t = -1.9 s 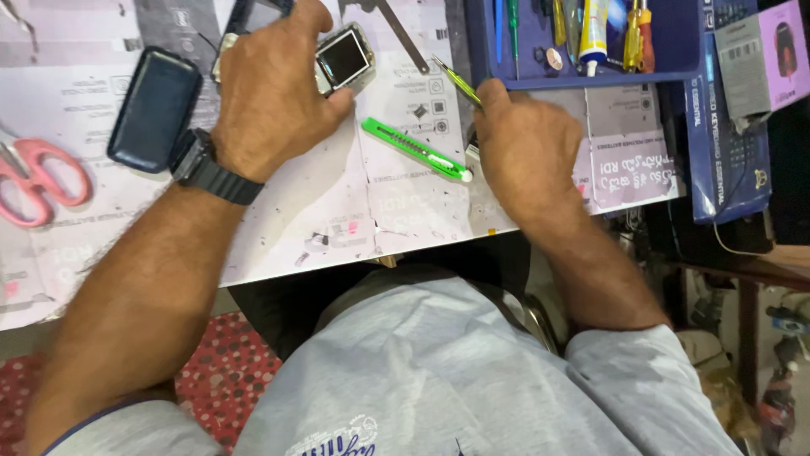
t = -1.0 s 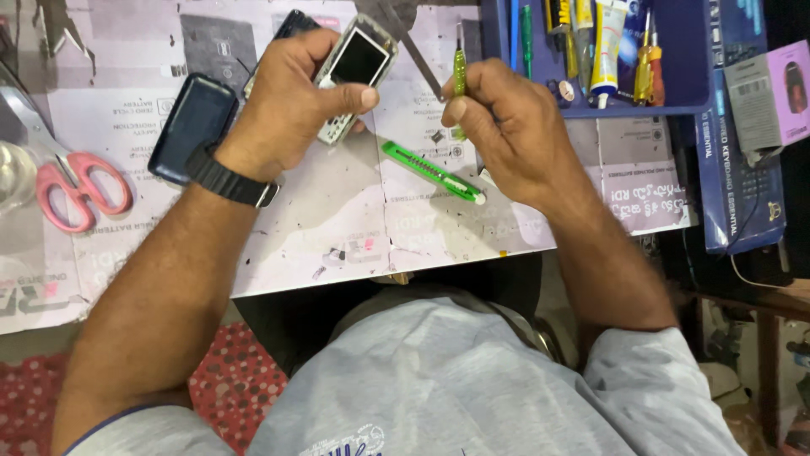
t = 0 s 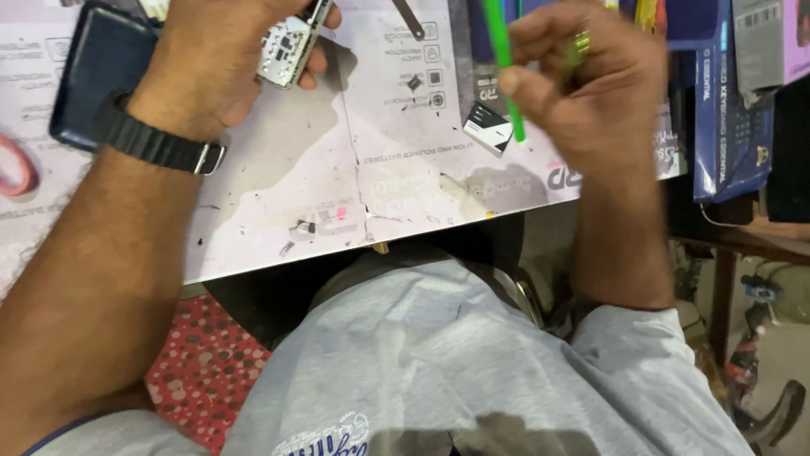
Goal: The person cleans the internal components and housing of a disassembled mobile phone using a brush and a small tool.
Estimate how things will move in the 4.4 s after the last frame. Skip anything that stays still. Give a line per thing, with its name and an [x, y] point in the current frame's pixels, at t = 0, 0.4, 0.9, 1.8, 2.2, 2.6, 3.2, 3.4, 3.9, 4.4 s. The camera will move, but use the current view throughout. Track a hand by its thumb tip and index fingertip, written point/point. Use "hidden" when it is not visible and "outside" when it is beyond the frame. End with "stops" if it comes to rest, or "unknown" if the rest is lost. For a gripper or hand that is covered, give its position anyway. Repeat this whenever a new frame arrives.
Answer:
silver phone body with screen and circuit board: [296, 32] [297, 30] outside outside outside outside outside outside outside outside
yellow-green precision screwdriver: [578, 48] [479, 76] [419, 7] outside outside outside [421, 119] [426, 119] [422, 112] [425, 120]
green utility knife: [504, 61] [438, 39] [405, 21] stops
left hand: outside outside outside [349, 11]/outside [343, 40]/outside [326, 60]/outside [334, 60]/outside [334, 61]/outside [322, 56]/outside [325, 59]/outside
right hand: [509, 66]/[515, 43] [459, 81]/[469, 59] [417, 23]/outside [360, 8]/outside [365, 10]/outside [364, 15]/outside [365, 67]/[371, 37] [374, 57]/[375, 35] [372, 54]/[371, 34] [372, 60]/[374, 42]

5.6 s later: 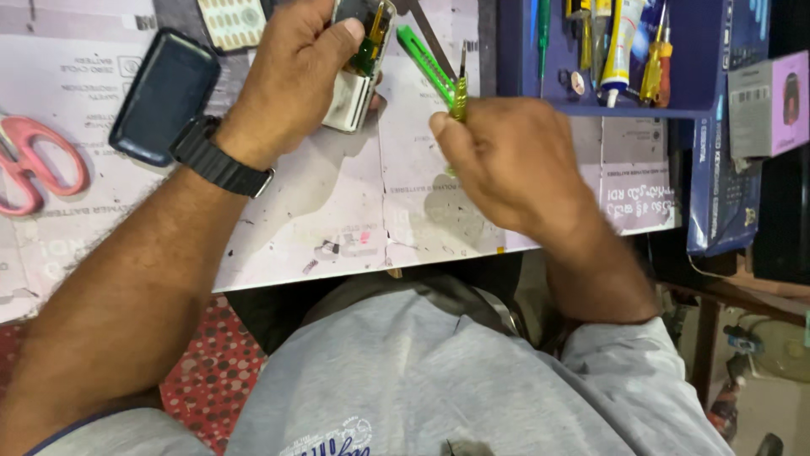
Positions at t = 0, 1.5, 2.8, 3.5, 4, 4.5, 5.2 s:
silver phone body with screen and circuit board: [356, 66] hidden [343, 176] stops
yellow-green precision screwdriver: [459, 99] [389, 220] stops
blue toothbrush: [529, 32] hidden outside [290, 17] [324, 70] [327, 111] [338, 140]
black phone front housing: [235, 19] [235, 19] [235, 19] [235, 19] [305, 120] [307, 178] [277, 117]
rubber keypad, black with white back: [232, 20] [232, 20] [232, 20] [232, 20] [283, 91] [298, 144] [294, 111]
left hand: [355, 25]/[373, 37] [391, 73]/[396, 62] outside unknown
right hand: [440, 124]/[465, 155] outside [441, 23]/outside [328, 58]/outside [353, 96]/[312, 45] [364, 118]/[318, 80] [315, 112]/[315, 85]

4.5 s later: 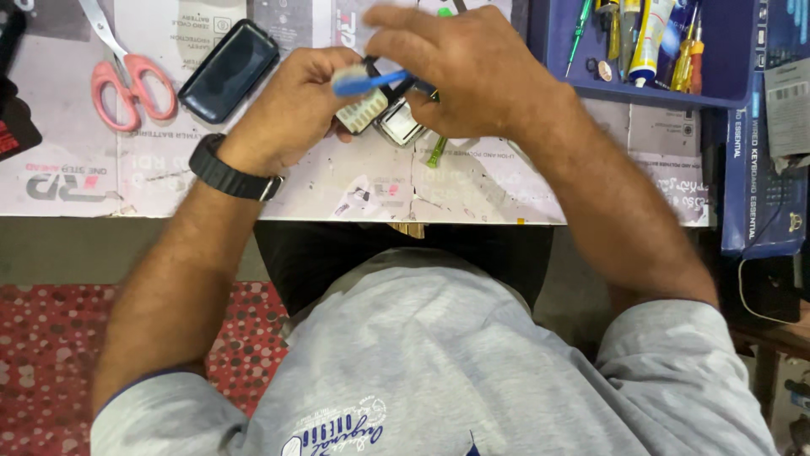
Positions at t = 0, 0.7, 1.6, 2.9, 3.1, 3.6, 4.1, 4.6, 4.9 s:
blue toothbrush: [390, 79] [396, 106] [410, 153] [395, 142] [401, 150] [431, 152] [467, 186] [437, 81] [461, 62]
black phone front housing: [378, 96] [358, 27] [313, 42] [377, 38] [370, 44] [321, 79] [327, 75] [337, 52] outside
rubber keypad, black with white back: [362, 111] [359, 80] [360, 108] [449, 69] [449, 69] [370, 118] [410, 126] [427, 112] [427, 112]
left hand: [369, 83]/[375, 91] [345, 53]/[355, 64] [356, 60]/[375, 59] [366, 70]/[384, 62] [362, 67]/[387, 64] [348, 64]/[384, 63] [321, 29]/[383, 62] [333, 10]/[400, 27] outside
right hand: [418, 91]/[386, 49] [378, 86]/[382, 57] [388, 111]/[387, 101] [377, 123]/[375, 102] [370, 123]/[377, 108] [391, 125]/[387, 111] [438, 131]/[428, 131] [456, 119]/[443, 87] [460, 91]/[464, 60]

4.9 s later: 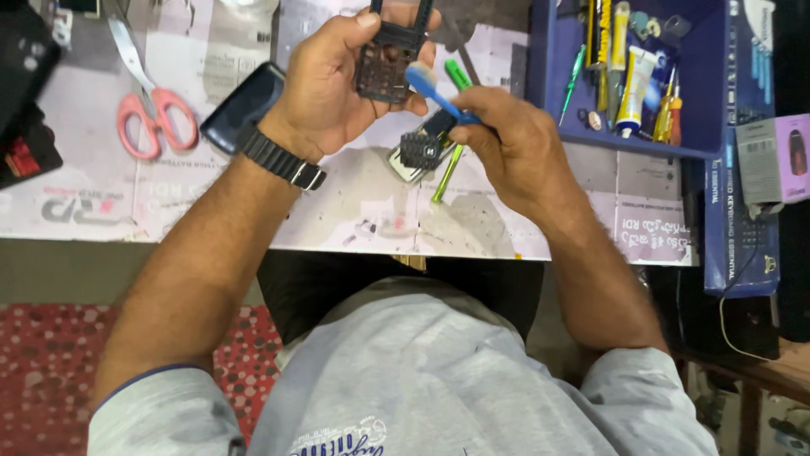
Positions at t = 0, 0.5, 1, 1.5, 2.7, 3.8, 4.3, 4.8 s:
blue toothbrush: [449, 108] [439, 81] [409, 93] [416, 75] [425, 60] [390, 92] [393, 81] [404, 73]
black phone front housing: [394, 41] [415, 46] [401, 51] [400, 56] [400, 51] [353, 31] [351, 24] [345, 15]
left hand: [364, 9]/[428, 21] [401, 15]/[446, 23] outside outside/[444, 12] outside/[438, 10] outside/[375, 1] outside/[367, 6] outside
right hand: [449, 133]/[452, 106] [452, 109]/[455, 73] [449, 108]/[431, 81] [445, 105]/[423, 90] [445, 100]/[428, 88] [429, 119]/[417, 86] [434, 102]/[416, 73] [436, 112]/[417, 74]

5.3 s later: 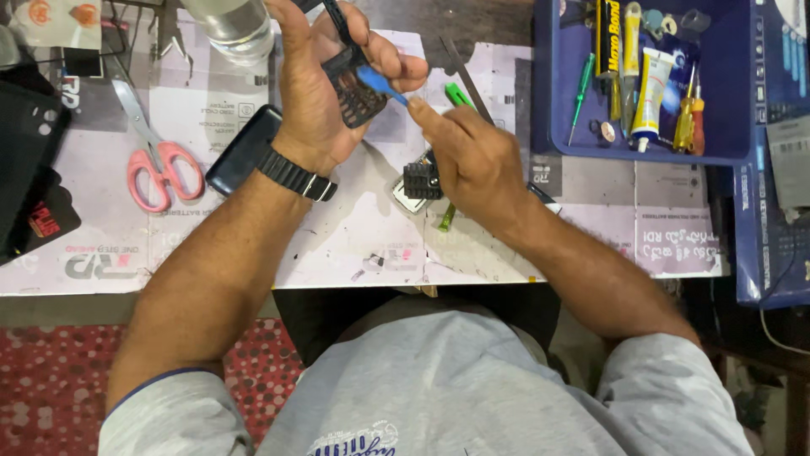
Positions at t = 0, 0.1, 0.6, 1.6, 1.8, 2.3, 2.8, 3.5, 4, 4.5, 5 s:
blue toothbrush: [397, 96] [391, 89] [401, 107] [406, 108] [411, 144] [413, 131] [395, 129] [379, 140] [384, 134] [395, 130] [399, 117]
black phone front housing: [344, 63] [345, 63] [357, 76] [366, 89] [350, 86] [349, 82] [350, 90] [355, 88] [352, 88] stops
left hand: [265, 12]/[356, 39] [258, 6]/[356, 36] outside/[366, 37] [268, 16]/[375, 51] [257, 14]/[367, 50] [263, 1]/[366, 44] [243, 15]/[380, 55] [242, 22]/[382, 59] [243, 26]/[381, 62] [240, 23]/[376, 59] [242, 24]/[371, 55]
right hand: [435, 136]/[412, 101] [433, 138]/[410, 101] [434, 159]/[418, 124] [444, 161]/[429, 129] [447, 179]/[431, 148] [443, 176]/[430, 146] [427, 178]/[411, 149] [429, 170]/[410, 143] [430, 166]/[415, 137] [438, 168]/[419, 138] [437, 164]/[422, 135]

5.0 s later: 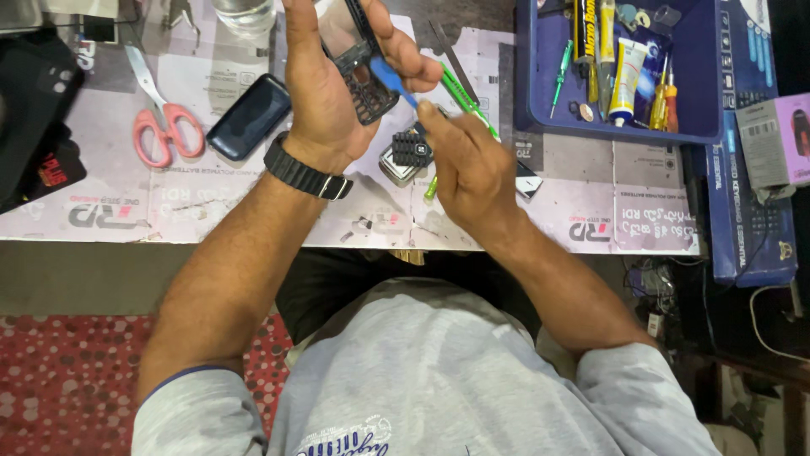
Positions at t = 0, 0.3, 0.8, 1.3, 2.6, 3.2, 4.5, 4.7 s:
blue toothbrush: [404, 92] [404, 87] [414, 97] [411, 92] [379, 136] [385, 135] [434, 119] [446, 99]
black phone front housing: [357, 58] [364, 64] [365, 65] [369, 64] [347, 64] [356, 62] [378, 102] [384, 105]
left hand: outside/[380, 33] outside/[386, 39] [281, 8]/[402, 49] [293, 26]/[412, 57] [251, 5]/[379, 48] [260, 2]/[389, 45] [323, 37]/[418, 51] [327, 38]/[419, 40]
right hand: [438, 139]/[425, 107] [435, 134]/[426, 103] [437, 143]/[425, 109] [433, 143]/[421, 109] [413, 171]/[399, 139] [430, 161]/[412, 132] [484, 140]/[452, 117] [495, 128]/[464, 107]

